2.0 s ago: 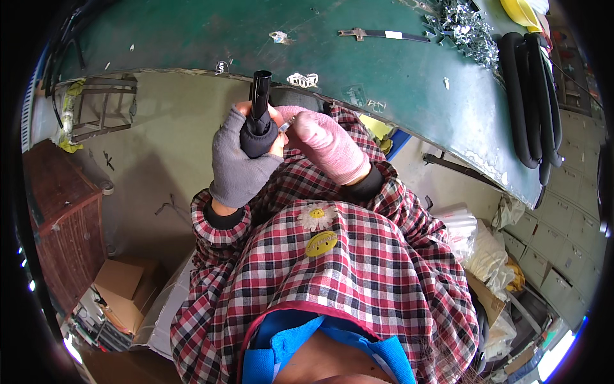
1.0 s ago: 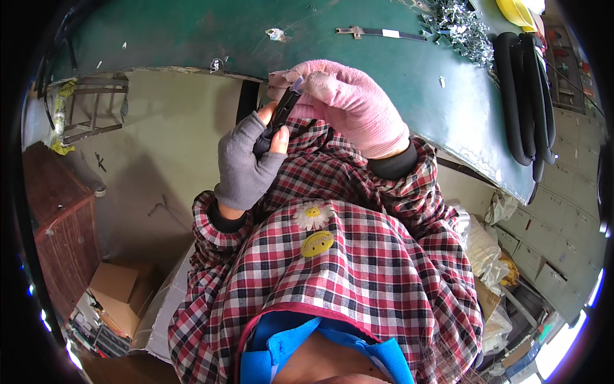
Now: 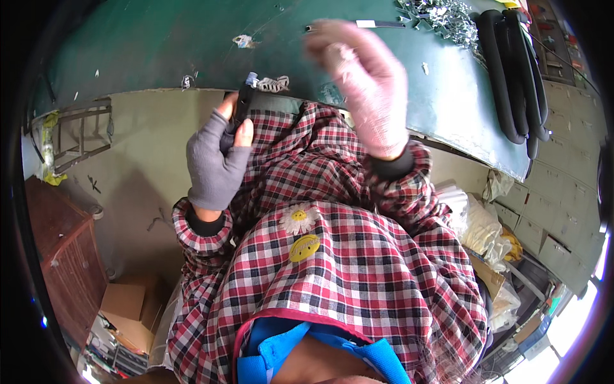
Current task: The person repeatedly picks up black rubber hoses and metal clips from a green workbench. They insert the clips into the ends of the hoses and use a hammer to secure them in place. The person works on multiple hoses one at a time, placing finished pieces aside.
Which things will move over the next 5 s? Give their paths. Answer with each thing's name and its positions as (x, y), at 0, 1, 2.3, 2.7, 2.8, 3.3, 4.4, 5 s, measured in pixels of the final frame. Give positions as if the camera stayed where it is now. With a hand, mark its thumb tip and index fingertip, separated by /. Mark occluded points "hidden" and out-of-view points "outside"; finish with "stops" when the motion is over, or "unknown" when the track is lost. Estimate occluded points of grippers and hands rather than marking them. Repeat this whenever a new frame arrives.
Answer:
black foam-covered hose: (233, 127) (237, 108) (247, 121) (245, 119) (241, 118) (237, 115) (199, 135) (213, 136)
flat metal tool with black handle: (363, 24) (351, 69) (284, 83) (275, 84) (271, 82) (265, 85) (370, 15) (370, 15)
small metal clip: (251, 79) (263, 76) (277, 92) hidden hidden hidden hidden hidden
left hand: (251, 121)/(245, 96) (242, 108)/(248, 78) (250, 126)/(258, 91) (249, 119)/(256, 88) (248, 118)/(254, 87) (238, 113)/(246, 85) (174, 123)/(167, 74) (226, 147)/(215, 125)
right hand: (328, 44)/(322, 25) (355, 69)/(355, 63) (290, 84)/(310, 77) (280, 85)/(303, 79) (283, 82)/(302, 79) (273, 84)/(285, 79) (215, 197)/(208, 151) (210, 162)/(208, 149)

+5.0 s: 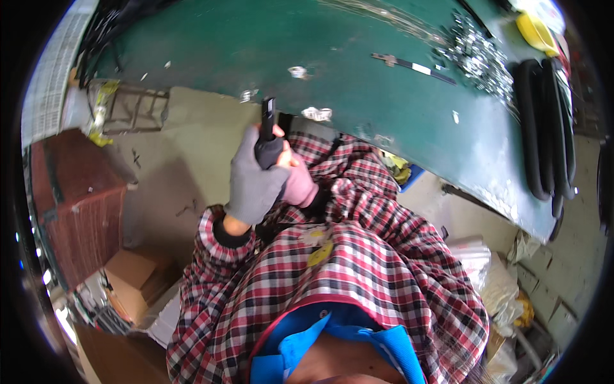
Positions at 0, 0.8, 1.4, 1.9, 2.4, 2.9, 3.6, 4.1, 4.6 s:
black foam-covered hose: (268, 146) (286, 141) (286, 138) (281, 136) (273, 139) (286, 147) (311, 147) (316, 149) (292, 130)
small metal clip: hidden hidden (315, 119) (305, 126) (299, 130) (305, 140) (319, 112) (313, 108) (309, 105)
left hand: (278, 156)/(274, 136) (296, 141)/(295, 124) (301, 138)/(297, 120) (299, 135)/(291, 122) (294, 139)/(286, 125) (302, 146)/(294, 128) (327, 150)/(319, 125) (326, 146)/(318, 121) (300, 137)/(297, 116)
right hand: (259, 168)/(259, 157) (440, 71)/(438, 68) (315, 125)/(315, 122) (306, 139)/(305, 136) (311, 141)/(307, 129) (312, 134)/(297, 137) (325, 102)/(305, 103) (323, 107)/(301, 112) (417, 75)/(419, 71)

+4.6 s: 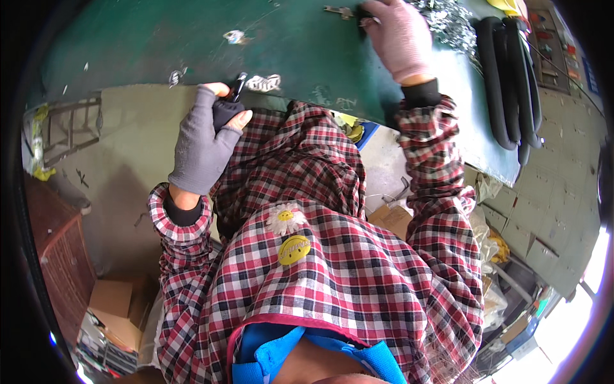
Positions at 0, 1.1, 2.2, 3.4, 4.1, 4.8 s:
black foam-covered hose: (227, 109) (236, 109) (251, 122) (245, 110) (165, 213) (504, 61)
flat metal tool with black handle: (363, 16) (325, 52) (276, 82) (273, 81) (346, 13) (346, 13)
small metal clip: (243, 76) (253, 79) (269, 92) hidden hidden hidden
left hand: (238, 116)/(231, 92) (245, 114)/(232, 88) (250, 130)/(244, 98) (249, 116)/(245, 87) unknown
right hand: (374, 25)/(377, 21) (330, 63)/(319, 49) (279, 85)/(302, 75) (276, 78)/(292, 75) (218, 201)/(199, 155) (494, 86)/(510, 84)

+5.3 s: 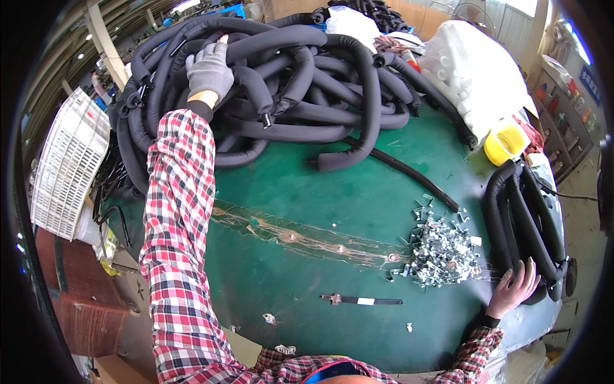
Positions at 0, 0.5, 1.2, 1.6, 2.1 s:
black foam-covered hose: (235, 48) (160, 336) (286, 374) (270, 355) (258, 362)
small metal clip: hidden hidden hidden (396, 254) (286, 366)
left hand: (224, 62)/(224, 35) (130, 253)/(115, 244) (282, 382)/(280, 364) (282, 365)/(269, 342) (268, 365)/(258, 351)
right hand: (516, 270)/(524, 261) (472, 305)/(485, 279) (337, 339)/(342, 328) (396, 272)/(398, 271) (295, 376)/(293, 371)

